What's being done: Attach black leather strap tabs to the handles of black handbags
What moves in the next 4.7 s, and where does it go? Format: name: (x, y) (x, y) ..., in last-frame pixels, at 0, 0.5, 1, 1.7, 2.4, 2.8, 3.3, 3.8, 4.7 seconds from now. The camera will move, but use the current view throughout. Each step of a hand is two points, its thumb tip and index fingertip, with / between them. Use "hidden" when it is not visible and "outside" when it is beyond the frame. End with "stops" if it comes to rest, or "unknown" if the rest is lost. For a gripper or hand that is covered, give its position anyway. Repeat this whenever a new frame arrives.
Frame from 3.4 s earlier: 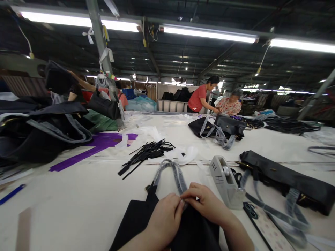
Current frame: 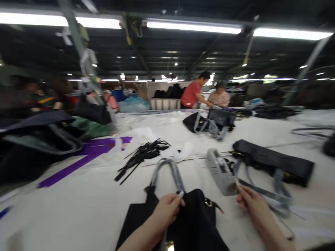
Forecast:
black handbag with wrapped handles: (175, 227) (176, 234) (176, 244) outside (161, 228) (155, 219) outside outside outside
white wrapping strip: (169, 223) (163, 241) (164, 245) (165, 250) (176, 229) (189, 214) (175, 246) outside (177, 232)
right hand: (236, 187)/(235, 189) (238, 189)/(240, 193) (189, 187)/(191, 192) (187, 199)/(192, 206) (183, 211)/(185, 217) (186, 216)/(187, 217) (179, 205)/(188, 210) (189, 194)/(188, 203) (187, 203)/(191, 211)

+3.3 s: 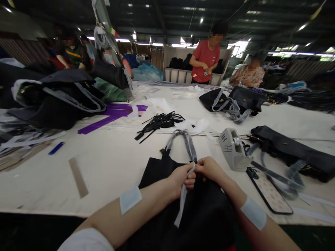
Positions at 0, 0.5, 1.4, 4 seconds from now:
white wrapping strip: (184, 194) (179, 201) (187, 185) hidden
left hand: (195, 165)/(199, 172) (197, 168)/(197, 176) (192, 170)/(193, 173) (169, 134)/(170, 135)
right hand: (190, 168)/(197, 174) (202, 162)/(199, 168) (199, 168)/(202, 174) (216, 151)/(215, 162)

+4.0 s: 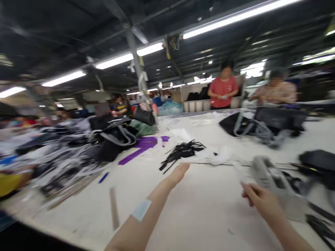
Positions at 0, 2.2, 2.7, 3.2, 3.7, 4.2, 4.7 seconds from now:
black handbag with wrapped handles: (319, 166) (260, 154) (213, 237) (200, 235) outside (207, 231) (212, 237)
right hand: (245, 184)/(249, 200) (277, 140)/(266, 126) (235, 176)/(249, 186) (242, 223)/(245, 227) (239, 194)/(241, 187) (195, 217)/(189, 199) (199, 214)/(194, 197)

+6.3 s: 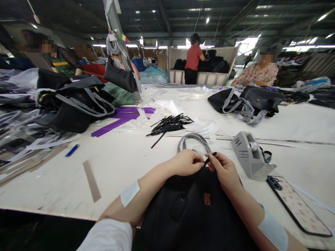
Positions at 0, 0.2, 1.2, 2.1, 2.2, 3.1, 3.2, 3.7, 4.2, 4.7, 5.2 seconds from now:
black handbag with wrapped handles: (191, 209) (191, 208) (208, 189) (216, 178) (217, 180) (220, 196) (220, 196) (219, 189) (226, 183) (220, 196) (215, 200)
black leather strap tab: (209, 158) (208, 158) (209, 163) (217, 158) (220, 158) (235, 203) (232, 200) (216, 157) (215, 160) (223, 160) (219, 161)
left hand: (202, 165)/(203, 170) (201, 162)/(202, 166) (204, 163)/(205, 167) (217, 159)/(219, 162) (216, 159)/(218, 161) (226, 209)/(272, 200) (231, 207)/(266, 196) (224, 158)/(226, 159) (219, 162)/(223, 163) (220, 160)/(221, 162) (224, 165)/(227, 155)
right hand: (209, 155)/(206, 155) (206, 158)/(204, 158) (214, 159)/(216, 165) (222, 157)/(219, 159) (226, 155)/(225, 159) (237, 155)/(234, 161) (236, 154)/(235, 162) (229, 160)/(230, 167) (227, 163)/(227, 166) (229, 155)/(233, 168) (227, 163)/(227, 165)

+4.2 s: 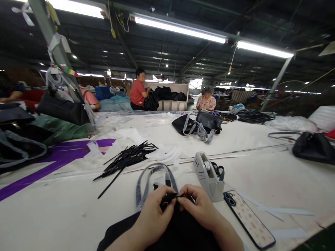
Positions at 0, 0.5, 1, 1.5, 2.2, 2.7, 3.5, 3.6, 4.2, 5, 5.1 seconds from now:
black handbag with wrapped handles: (173, 234) outside outside outside outside (177, 238) outside outside outside outside outside
black leather strap tab: (169, 199) (176, 197) (173, 199) (176, 198) (169, 197) (171, 201) (171, 207) (170, 208) (172, 204) (177, 199) (178, 199)
left hand: (173, 200)/(176, 199) (171, 199)/(173, 200) (178, 203)/(180, 188) (177, 192)/(176, 194) (172, 198)/(172, 193) (171, 205)/(173, 191) (172, 211)/(174, 203) (172, 211)/(174, 205) (177, 204)/(175, 207) (173, 199)/(175, 204) (173, 198)/(174, 203)
right hand: (179, 199)/(180, 203) (181, 188)/(188, 202) (180, 199)/(182, 201) (178, 206)/(179, 204) (180, 198)/(178, 207) (178, 193)/(184, 211) (175, 198)/(181, 212) (175, 199)/(180, 212) (177, 202)/(179, 212) (179, 209)/(187, 222) (179, 208)/(186, 222)

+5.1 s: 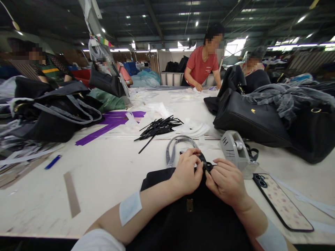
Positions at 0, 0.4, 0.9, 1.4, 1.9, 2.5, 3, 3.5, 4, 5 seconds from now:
black handbag with wrapped handles: (189, 213) (189, 211) (191, 209) (190, 210) (191, 214) (191, 215) (191, 215) (191, 216) (185, 199) (189, 210)
black leather strap tab: (206, 165) (206, 167) (222, 157) (215, 173) (216, 186) (220, 198) (214, 194) (208, 194) (203, 195) (198, 196)
left hand: (201, 163)/(202, 168) (202, 165)/(203, 169) (199, 158)/(198, 162) (205, 173)/(211, 167) (207, 173)/(215, 168) (214, 184)/(218, 179) (212, 182)/(219, 177) (216, 206)/(223, 178) outside/(246, 210) (206, 183)/(200, 169)
right hand: (207, 172)/(213, 184) (205, 176)/(209, 186) (240, 159)/(240, 175) (229, 176)/(229, 191) (205, 159)/(202, 166) (205, 157)/(204, 162) (212, 154)/(207, 158) (210, 156)/(206, 160) (209, 157)/(206, 161) (205, 150)/(204, 149)

